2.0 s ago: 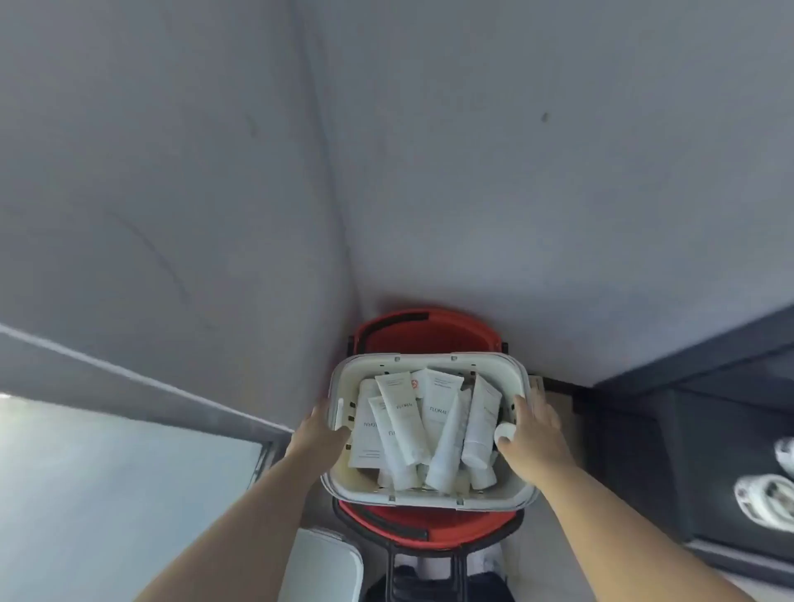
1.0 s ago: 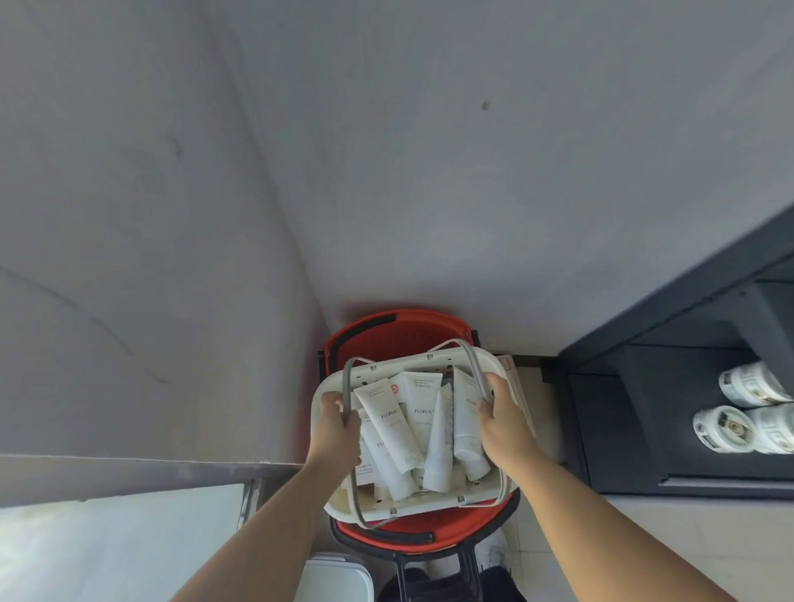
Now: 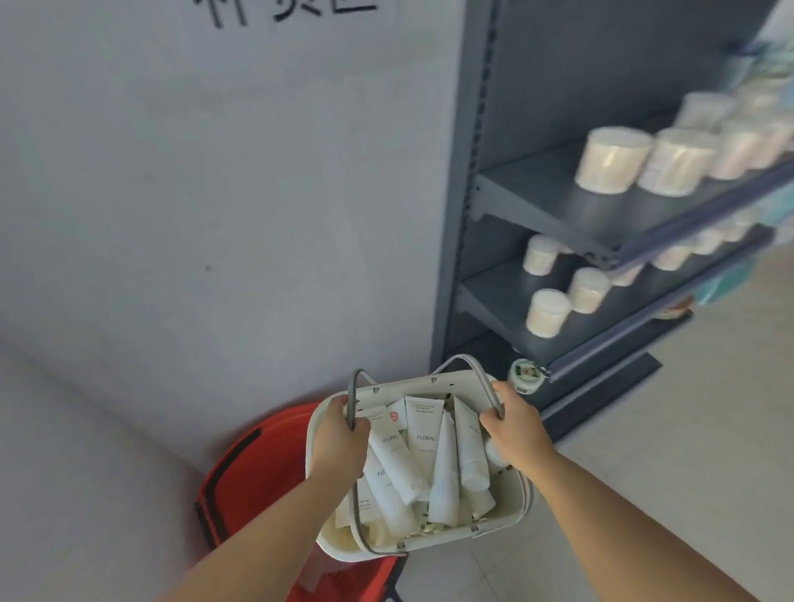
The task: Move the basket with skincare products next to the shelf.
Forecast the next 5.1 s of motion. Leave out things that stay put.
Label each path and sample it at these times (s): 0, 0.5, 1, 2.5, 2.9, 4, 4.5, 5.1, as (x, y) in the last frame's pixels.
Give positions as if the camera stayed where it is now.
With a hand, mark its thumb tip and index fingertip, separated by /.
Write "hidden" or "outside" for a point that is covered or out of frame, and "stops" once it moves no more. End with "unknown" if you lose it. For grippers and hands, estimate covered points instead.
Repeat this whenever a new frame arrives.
cream plastic basket with gray handles: (419, 463) (702, 538) outside outside outside outside outside outside
left hand: (359, 421)/(366, 407) (622, 444)/(630, 430) outside outside outside outside outside outside
right hand: (486, 410)/(483, 388) outside outside outside outside outside outside outside

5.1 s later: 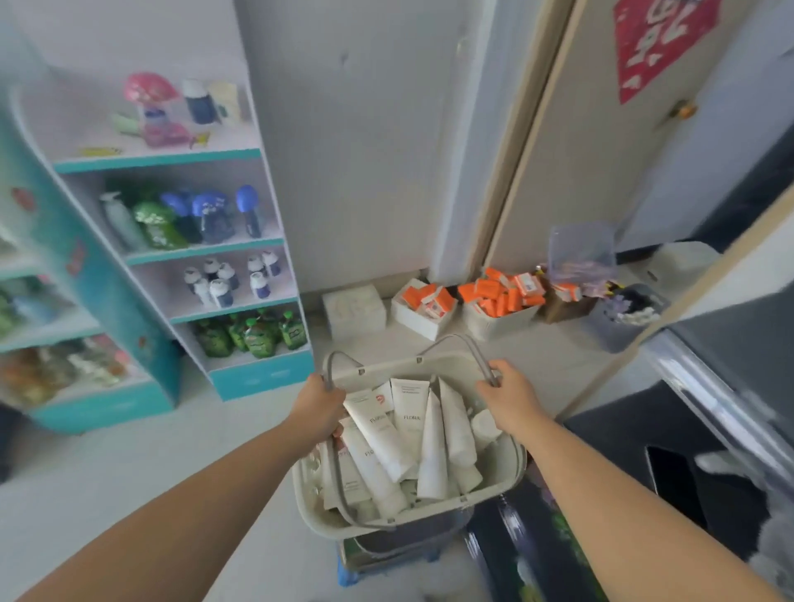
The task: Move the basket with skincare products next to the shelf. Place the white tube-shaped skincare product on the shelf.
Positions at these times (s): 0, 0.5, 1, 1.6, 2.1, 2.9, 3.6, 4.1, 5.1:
cream plastic basket with gray handles: (412, 443) (415, 439) (411, 425) (409, 427) (406, 433) (406, 431) (399, 443) stops
white Floral tube: (381, 434) (381, 434) (381, 434) (381, 434) (381, 434) (381, 434) (376, 414) (399, 388) outside
white Floral tube: (433, 447) (433, 447) (433, 447) (433, 447) (433, 447) (433, 447) (426, 440) (435, 405) outside
left hand: (336, 396)/(335, 395) (344, 393)/(346, 393) (336, 381)/(337, 381) (309, 406)/(307, 406) (304, 431)/(299, 436) (332, 417)/(289, 397) (374, 418)/(366, 426) (398, 394)/(398, 378) outside
right hand: (482, 383)/(480, 370) (476, 381)/(474, 367) (473, 371)/(473, 359) (482, 384)/(487, 374) (492, 415)/(492, 395) (477, 392)/(481, 369) (414, 426)/(433, 422) (437, 400)/(436, 392) outside

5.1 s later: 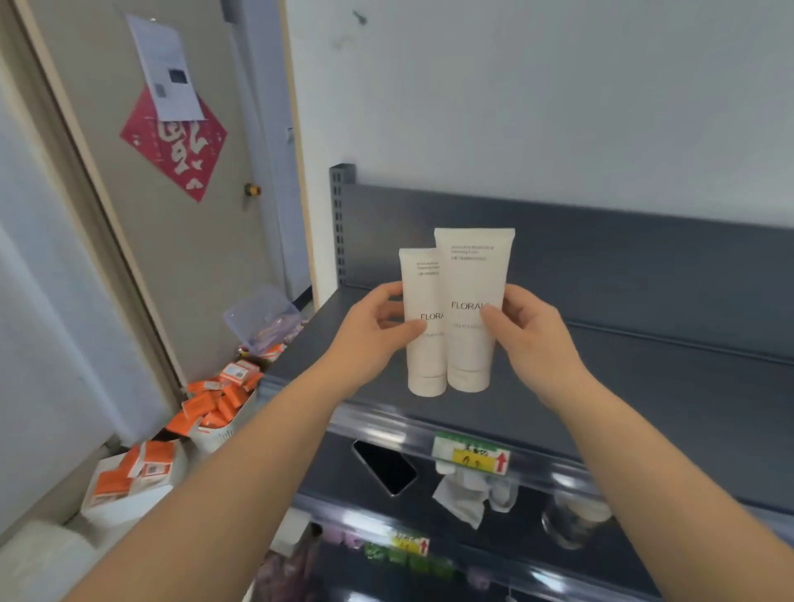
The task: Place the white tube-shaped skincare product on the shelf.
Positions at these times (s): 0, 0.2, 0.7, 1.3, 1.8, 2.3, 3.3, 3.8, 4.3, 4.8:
white Floral tube: (424, 323) (442, 329) (427, 279) (421, 268) (422, 256) stops
white Floral tube: (471, 308) (487, 338) (474, 289) (475, 278) (477, 263) stops
white Floral tube: hidden hidden hidden hidden hidden hidden outside outside outside (162, 363)
white Floral tube: outside outside outside outside outside outside outside outside (142, 568) (220, 360)
left hand: (421, 322)/(419, 288) (437, 332)/(435, 305) (419, 286)/(420, 263) (410, 288)/(391, 263) (374, 349)/(369, 316) (180, 461)/(159, 425) outside outside outside/(80, 598) (176, 374)/(182, 353)
right hand: (484, 307)/(472, 288) (492, 340)/(486, 319) (482, 299)/(476, 287) (478, 304)/(495, 295) (451, 342)/(455, 317) (279, 415)/(267, 378) outside/(168, 588) outside/(180, 591) (137, 582)/(126, 573) (221, 382)/(211, 358)

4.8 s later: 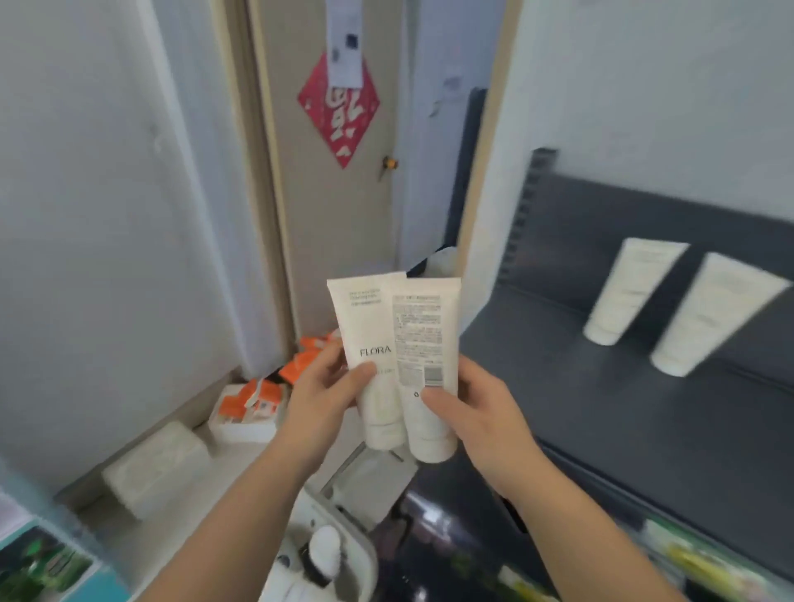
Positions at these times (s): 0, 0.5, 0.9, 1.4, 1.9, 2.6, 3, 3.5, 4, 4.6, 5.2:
white Floral tube: (372, 357) (676, 367) (663, 330) (652, 319) (658, 280) stops
white Floral tube: (426, 366) (759, 401) (758, 360) (738, 345) outside stops
white Floral tube: outside outside outside outside outside outside outside outside outside (322, 394) (660, 363)
white Floral tube: outside outside outside outside outside outside outside (269, 601) outside (377, 386) (761, 376)
left hand: (375, 369)/(375, 343) (639, 377)/(641, 346) (630, 346)/(625, 316) (624, 350)/(606, 313) (542, 369)/(531, 325) (240, 473)/(233, 418) (168, 600)/(168, 540) outside outside (325, 379)/(315, 352) (664, 346)/(669, 311)
right hand: (422, 391)/(413, 360) (698, 416)/(713, 373) (704, 387)/(712, 352) (680, 390)/(711, 357) (620, 412)/(626, 368) (317, 450)/(314, 395) (252, 534)/(248, 478) outside/(276, 587) outside/(281, 584) (375, 398)/(391, 366) (742, 382)/(786, 355)

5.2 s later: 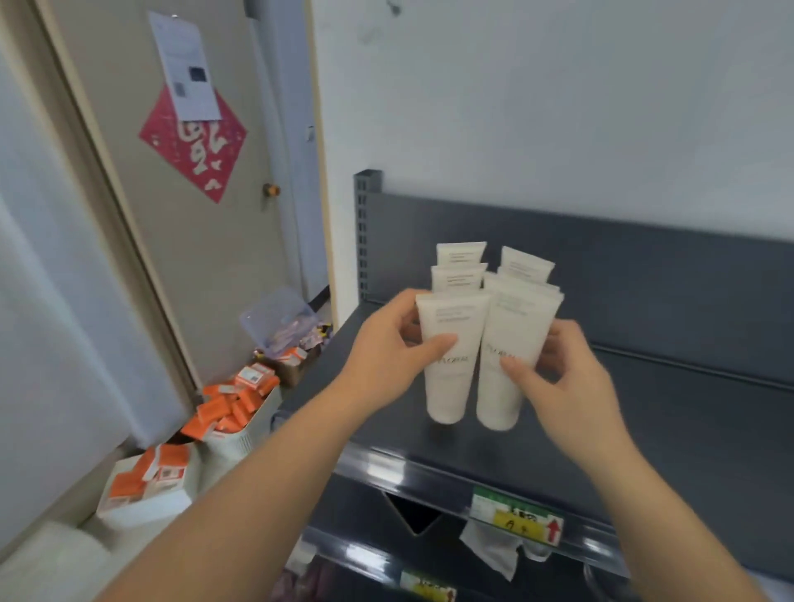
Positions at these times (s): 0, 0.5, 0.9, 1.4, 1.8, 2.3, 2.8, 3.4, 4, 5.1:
left hand: (450, 339)/(446, 309) (450, 335)/(442, 309) (460, 349)/(432, 309) (364, 433)/(352, 373) (209, 547)/(215, 458) outside outside outside outside outside
right hand: (504, 359)/(523, 330) (504, 375)/(523, 344) (494, 376)/(519, 344) (488, 443)/(516, 459) (287, 520)/(332, 447) outside outside outside outside outside

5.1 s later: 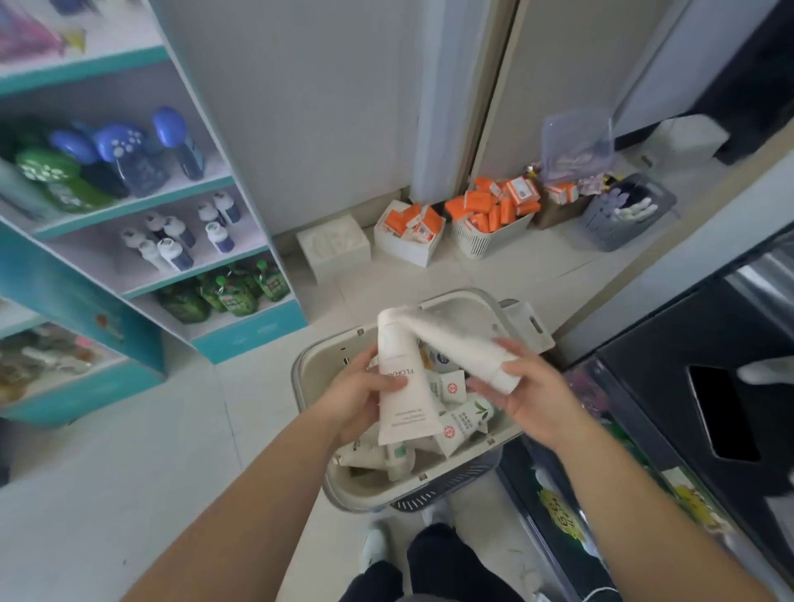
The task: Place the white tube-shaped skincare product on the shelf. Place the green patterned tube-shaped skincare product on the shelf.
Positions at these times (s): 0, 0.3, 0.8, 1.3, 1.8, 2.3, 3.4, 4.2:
white Floral tube: (404, 379) (435, 380) outside outside outside outside outside hidden
white Floral tube: (462, 349) (482, 369) outside hidden outside outside outside hidden
left hand: (408, 389)/(401, 347) (442, 389)/(430, 327) outside outside outside outside outside (384, 376)/(378, 325)
right hand: (494, 372)/(489, 345) (455, 412)/(477, 377) outside outside outside outside outside (457, 373)/(471, 326)

